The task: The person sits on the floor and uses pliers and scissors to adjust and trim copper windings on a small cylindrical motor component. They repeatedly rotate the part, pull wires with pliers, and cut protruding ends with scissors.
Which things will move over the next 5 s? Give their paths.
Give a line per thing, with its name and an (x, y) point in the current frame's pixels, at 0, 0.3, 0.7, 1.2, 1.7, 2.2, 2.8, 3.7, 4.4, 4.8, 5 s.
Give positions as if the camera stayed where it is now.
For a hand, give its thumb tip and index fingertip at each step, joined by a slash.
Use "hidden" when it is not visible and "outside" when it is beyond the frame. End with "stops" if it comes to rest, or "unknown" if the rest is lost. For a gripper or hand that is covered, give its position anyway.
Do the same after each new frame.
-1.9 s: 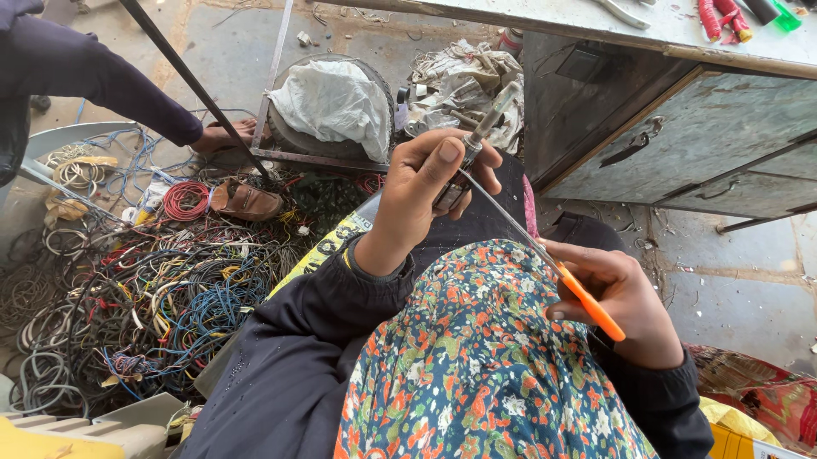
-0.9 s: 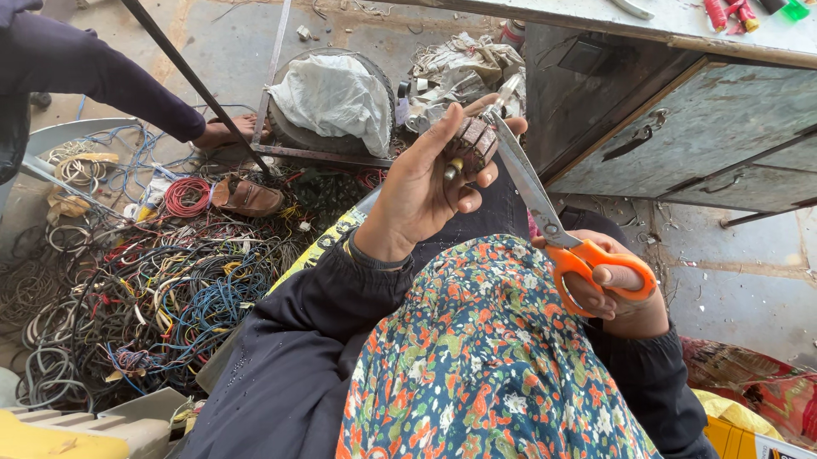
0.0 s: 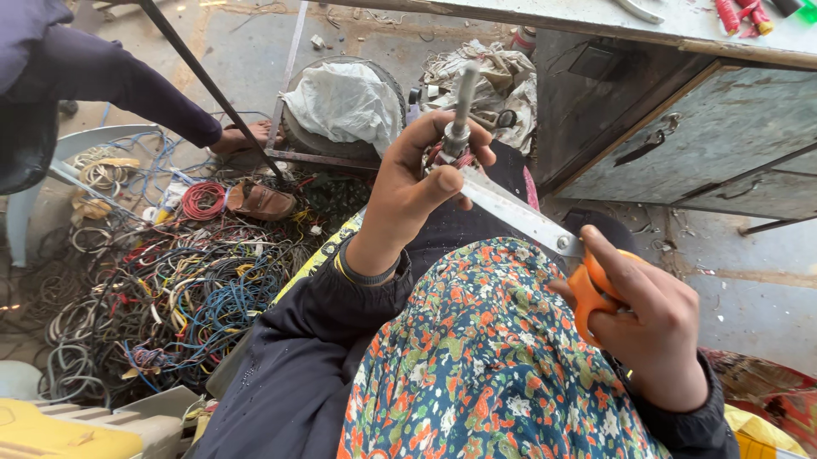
small motor armature with copper windings: (451, 156) (410, 181) (352, 212) (323, 245) (311, 251) (345, 237) (384, 198) (413, 177) (489, 159) (469, 147) (451, 143)
orange-handled scissors: (566, 244) (545, 253) (499, 255) (478, 260) (465, 264) (485, 256) (519, 222) (564, 240) (619, 245) (615, 237) (613, 231)
left hand: (453, 176)/(478, 137) (370, 203)/(446, 159) (303, 203)/(372, 191) (227, 228)/(347, 223) (246, 231)/(323, 237) (305, 205)/(372, 229) (368, 219)/(384, 145) (422, 212)/(424, 133) (493, 201)/(487, 109) (496, 189)/(463, 111) (486, 180)/(448, 110)
right hand: (567, 290)/(591, 232) (590, 296)/(577, 235) (549, 288)/(523, 237) (533, 291)/(501, 240) (494, 302)/(475, 244) (515, 318)/(486, 241) (527, 281)/(523, 206) (565, 297)/(575, 217) (611, 313)/(615, 231) (596, 289)/(624, 217) (598, 279)/(628, 213)

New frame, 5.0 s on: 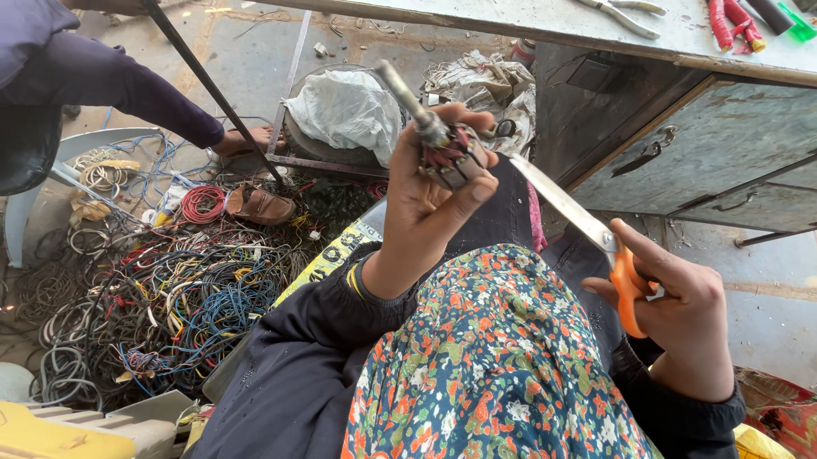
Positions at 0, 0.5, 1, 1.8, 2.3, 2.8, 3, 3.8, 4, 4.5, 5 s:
small motor armature with copper windings: (452, 152) (424, 162) (418, 171) (418, 184) (393, 163) (360, 162) (373, 165) (382, 190) (381, 188) (375, 182) (382, 169)
orange-handled scissors: (608, 240) (585, 246) (576, 240) (554, 248) (542, 254) (509, 255) (522, 249) (544, 239) (538, 242) (510, 261) (498, 268)
left hand: (485, 188)/(450, 120) (460, 178)/(425, 137) (454, 181)/(423, 148) (458, 188)/(427, 163) (375, 176)/(390, 127) (336, 172)/(359, 135) (362, 181)/(367, 133) (429, 185)/(383, 154) (427, 183)/(387, 159) (421, 183)/(385, 152) (428, 186)/(389, 133)
right hand: (593, 287)/(622, 222) (594, 281)/(608, 228) (576, 277)/(602, 223) (553, 289)/(565, 232) (542, 312)/(543, 238) (514, 315)/(512, 240) (527, 308)/(521, 233) (563, 298)/(540, 221) (556, 303)/(531, 229) (537, 324)/(510, 256) (526, 335)/(502, 263)

